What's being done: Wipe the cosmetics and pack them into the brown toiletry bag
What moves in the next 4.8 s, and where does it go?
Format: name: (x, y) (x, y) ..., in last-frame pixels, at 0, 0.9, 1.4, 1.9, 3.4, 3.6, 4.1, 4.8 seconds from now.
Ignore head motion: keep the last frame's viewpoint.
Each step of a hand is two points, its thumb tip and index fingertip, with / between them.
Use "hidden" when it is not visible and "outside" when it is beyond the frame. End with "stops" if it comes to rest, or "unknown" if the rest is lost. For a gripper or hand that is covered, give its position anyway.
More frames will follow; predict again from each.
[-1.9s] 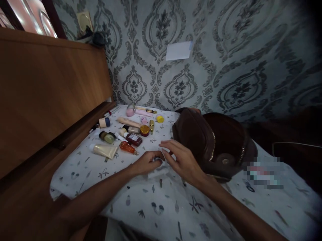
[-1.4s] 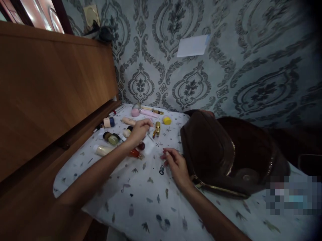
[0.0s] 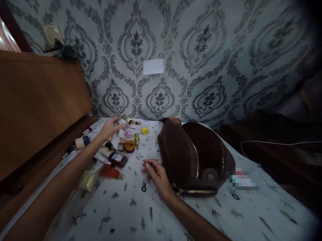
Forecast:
white wet wipe: (116, 139) (150, 194) (147, 178) (134, 189) (152, 190) (146, 201) (133, 187) (140, 194)
frosted jar with gold lid: (125, 120) (138, 157) (151, 195) (147, 188) (154, 202) (154, 193) (153, 193) (146, 204)
left hand: (125, 124)/(123, 122) (147, 190)/(155, 186) (146, 179)/(149, 178) (136, 169)/(137, 164) (147, 195)/(158, 187) (150, 203)/(158, 203) (140, 184)/(139, 188) (144, 191)/(146, 194)
right hand: (145, 163)/(142, 162) (143, 193)/(146, 175) (141, 203)/(145, 180) (148, 195)/(149, 170) (145, 201)/(147, 180) (146, 200)/(147, 180) (147, 198)/(148, 179) (148, 205)/(144, 180)

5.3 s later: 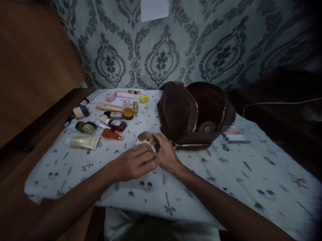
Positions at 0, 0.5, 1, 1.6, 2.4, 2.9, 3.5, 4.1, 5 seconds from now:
white wet wipe: (146, 145) (142, 143) (136, 151) (135, 136) (131, 136) (126, 150) (130, 152) (146, 133) hidden
frosted jar with gold lid: (148, 141) (153, 138) (149, 140) (146, 139) (140, 142) (136, 146) (141, 143) (200, 112) (212, 93)
left hand: (154, 164)/(161, 165) (142, 145)/(147, 140) (138, 130)/(145, 130) (140, 136)/(136, 131) (139, 133)/(137, 132) (132, 128)/(131, 131) (137, 129)/(144, 144) (164, 127)/(156, 137) (178, 144)/(193, 133)
right hand: (150, 148)/(146, 137) (147, 149)/(146, 134) (145, 150)/(145, 127) (143, 149)/(148, 131) (141, 152)/(146, 132) (141, 156)/(142, 137) (143, 152)/(144, 136) (206, 117)/(214, 101) (216, 89)/(216, 94)

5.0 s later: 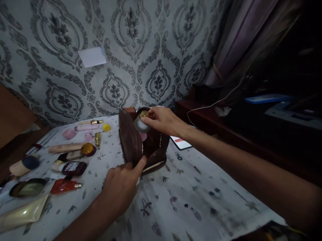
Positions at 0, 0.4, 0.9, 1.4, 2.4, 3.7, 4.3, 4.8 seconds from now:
frosted jar with gold lid: (143, 121) (142, 138) (140, 142) (140, 143) (143, 146) hidden hidden hidden
left hand: (131, 174)/(144, 157) (135, 177)/(141, 157) (136, 177)/(139, 158) (137, 177)/(141, 158) (131, 178)/(142, 156) (134, 181)/(140, 157) (131, 183)/(139, 158) (70, 169)/(77, 154)
right hand: (143, 119)/(147, 121) (143, 142)/(145, 136) (144, 151)/(138, 140) (145, 156)/(141, 144) (159, 177)/(144, 162) (143, 147)/(137, 148) unknown

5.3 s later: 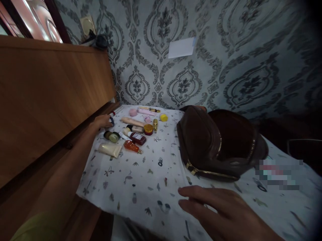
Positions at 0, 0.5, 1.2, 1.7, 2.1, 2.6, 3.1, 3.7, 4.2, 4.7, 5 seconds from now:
white wet wipe: hidden hidden (156, 159) (177, 169) (171, 159) (164, 150) (162, 158) (169, 156) (160, 163) (161, 151) (155, 165)
cream jar with blue lid: (110, 120) (112, 115) (174, 159) (176, 169) (171, 175) (170, 163) (172, 164) (170, 167) (170, 166) (170, 163) (166, 163)
left hand: (113, 124)/(111, 120) (115, 120)/(112, 111) (159, 139)/(162, 140) (182, 168)/(185, 161) (181, 158)/(182, 162) (164, 146)/(171, 151) (162, 151)/(166, 140) (169, 152)/(176, 152) (170, 149)/(168, 152) (167, 149)/(166, 154) (165, 145)/(160, 150)
right hand: (198, 207)/(177, 205) (176, 187)/(164, 192) (167, 167)/(171, 155) (166, 173)/(167, 161) (164, 176)/(165, 161) (162, 170)/(168, 153) (165, 168)/(172, 152) (163, 171)/(170, 156) (163, 172)/(169, 155) (167, 167)/(169, 159) (166, 171)/(169, 155)

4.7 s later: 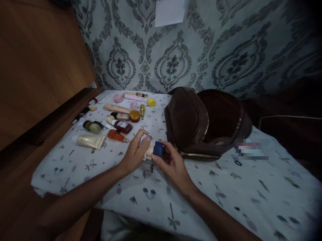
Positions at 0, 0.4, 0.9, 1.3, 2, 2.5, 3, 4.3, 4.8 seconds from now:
white wet wipe: (145, 139) (139, 153) (139, 156) (146, 153) hidden hidden hidden hidden hidden
cream jar with blue lid: (155, 150) (150, 151) (151, 149) (160, 142) (316, 72) (242, 89) (206, 96) stops
left hand: (151, 136)/(151, 141) (150, 131)/(145, 137) (149, 130)/(147, 140) (152, 132)/(153, 151) (195, 135)/(211, 125) (188, 134)/(198, 125) (186, 135)/(199, 125) (184, 135)/(199, 126) (183, 135)/(198, 126)
right hand: (151, 154)/(154, 145) (151, 159)/(154, 142) (152, 159)/(156, 141) (159, 150)/(166, 135) (268, 85)/(277, 70) (220, 96)/(226, 82) (199, 110)/(197, 102) (206, 123)/(195, 115) unknown

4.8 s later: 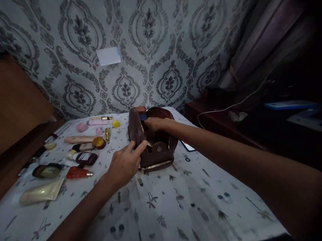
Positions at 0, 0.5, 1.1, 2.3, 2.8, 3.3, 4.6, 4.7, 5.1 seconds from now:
small amber jar with gold lid: (99, 143) (99, 143) (99, 143) (99, 143) (99, 143) (99, 143) (97, 148) (96, 149) hidden
left hand: (134, 154)/(145, 142) (135, 154)/(145, 142) (135, 157)/(147, 141) (115, 164)/(119, 162) (111, 162)/(114, 160) (99, 158)/(102, 154) (100, 158)/(105, 155) (99, 157)/(103, 154) (103, 158)/(107, 153)

